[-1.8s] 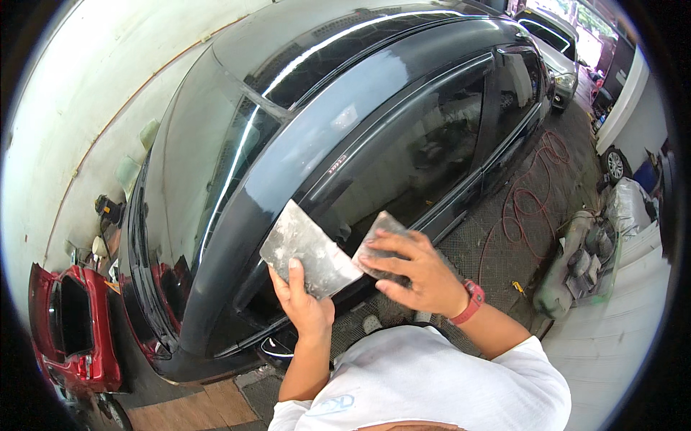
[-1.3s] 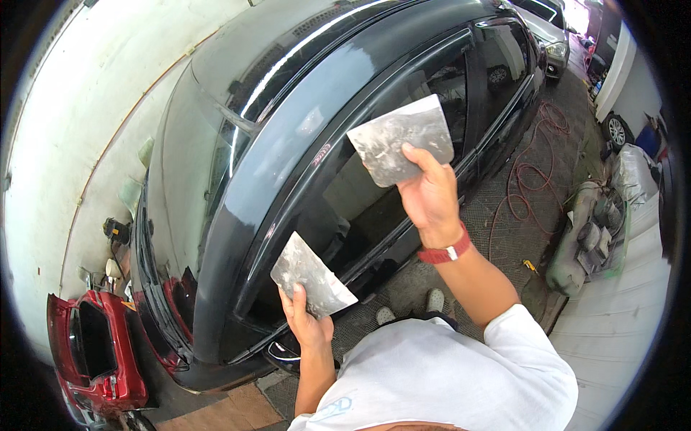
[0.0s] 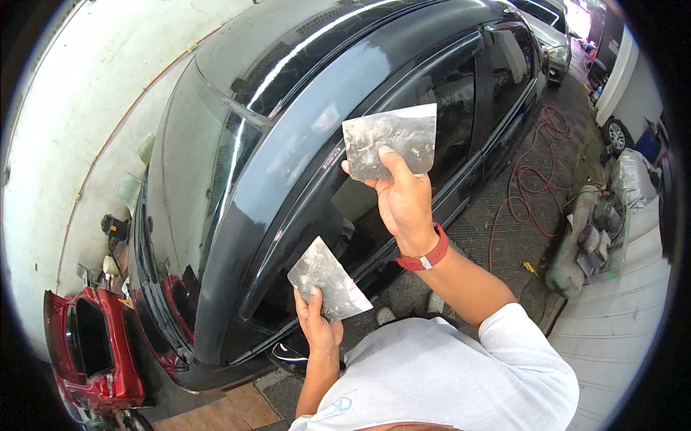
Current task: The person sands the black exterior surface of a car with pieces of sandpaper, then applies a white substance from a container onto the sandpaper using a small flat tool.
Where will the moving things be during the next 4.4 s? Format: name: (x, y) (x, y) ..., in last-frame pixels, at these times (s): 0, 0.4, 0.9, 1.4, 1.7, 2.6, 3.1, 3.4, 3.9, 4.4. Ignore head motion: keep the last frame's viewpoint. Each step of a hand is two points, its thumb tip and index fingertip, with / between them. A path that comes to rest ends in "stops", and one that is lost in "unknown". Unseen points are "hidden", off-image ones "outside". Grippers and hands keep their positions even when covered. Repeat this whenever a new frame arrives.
smudged metal putty spreader: (390, 141) (385, 146) (378, 167) (403, 246) (414, 261) (417, 213) (388, 85) (390, 89) (390, 85) (387, 91)
metal spreader with pink putty: (327, 281) (327, 282) (327, 283) (358, 276) (329, 265) (329, 237) (381, 263) stops
right hand: (384, 149)/(375, 130) (379, 155)/(370, 138) (376, 178)/(366, 158) (409, 269)/(380, 263) (419, 290)/(391, 294) (430, 238)/(395, 244) (405, 102)/(365, 91) (404, 102)/(368, 94) (404, 97)/(367, 90) (400, 107)/(365, 99)

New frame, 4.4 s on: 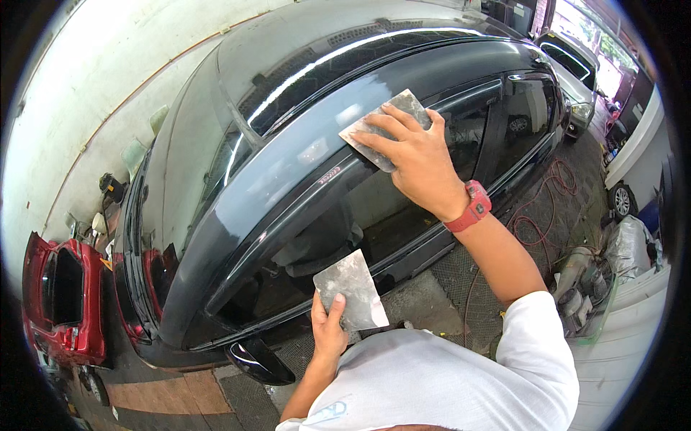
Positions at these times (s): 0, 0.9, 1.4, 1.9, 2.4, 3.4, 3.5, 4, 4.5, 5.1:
smudged metal putty spreader: (385, 129) (392, 103) (386, 131) (385, 89) (383, 140) (380, 84) (373, 94) (389, 135) (382, 113) (393, 221)
metal spreader with pink putty: (350, 291) (345, 290) (346, 291) (348, 294) (344, 296) (345, 300) (346, 299) (342, 297) (330, 293) (314, 287)
right hand: (396, 148)/(360, 133) (403, 123)/(369, 108) (393, 153)/(360, 134) (393, 106)/(362, 95) (396, 163)/(358, 142) (391, 104)/(359, 91) (382, 109)/(353, 101) (397, 158)/(364, 139) (392, 132)/(359, 116) (408, 246)/(372, 226)

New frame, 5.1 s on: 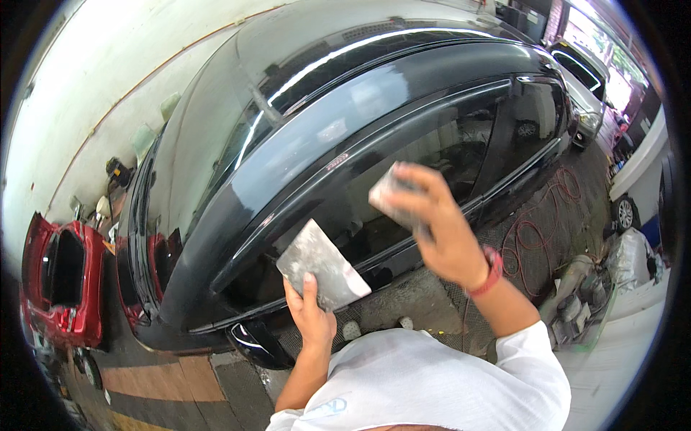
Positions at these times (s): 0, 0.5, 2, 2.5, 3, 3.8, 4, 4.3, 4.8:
smudged metal putty spreader: (403, 200) (391, 226) (318, 178) (276, 171) (281, 156) (269, 171) (277, 188) (272, 163) (301, 201)
metal spreader with pink putty: (321, 267) (282, 243) (339, 305) (338, 305) (334, 302) (335, 301) (335, 301) (333, 299) (329, 299)
left hand: (308, 273)/(300, 256) (272, 255)/(261, 237) (330, 300)/(337, 283) (328, 299)/(336, 284) (325, 297)/(333, 281) (325, 295)/(332, 280) (326, 296)/(333, 281) (323, 294)/(331, 279) (321, 293)/(328, 277)
right hand: (415, 228)/(383, 202) (397, 255)/(361, 245) (331, 197)/(293, 185) (293, 189)/(255, 177) (291, 178)/(261, 166) (279, 194)/(252, 178) (282, 208)/(257, 193) (288, 180)/(253, 169) (309, 224)/(279, 211)

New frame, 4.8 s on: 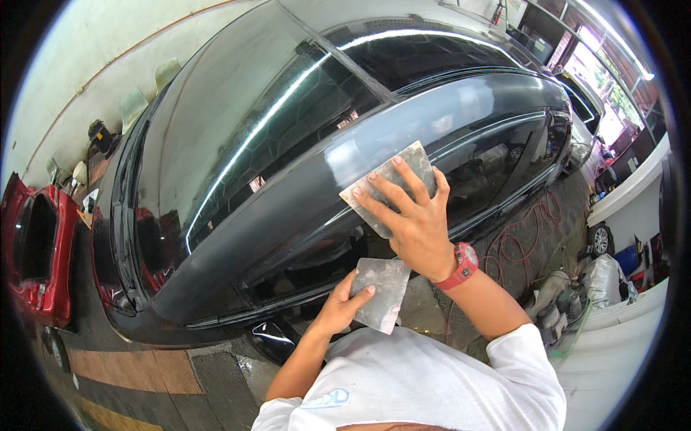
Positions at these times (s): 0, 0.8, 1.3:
smudged metal putty spreader: (391, 187) (418, 124) (399, 183)
right hand: (393, 213)/(365, 196) (425, 150)/(391, 124) (404, 212)/(377, 184)

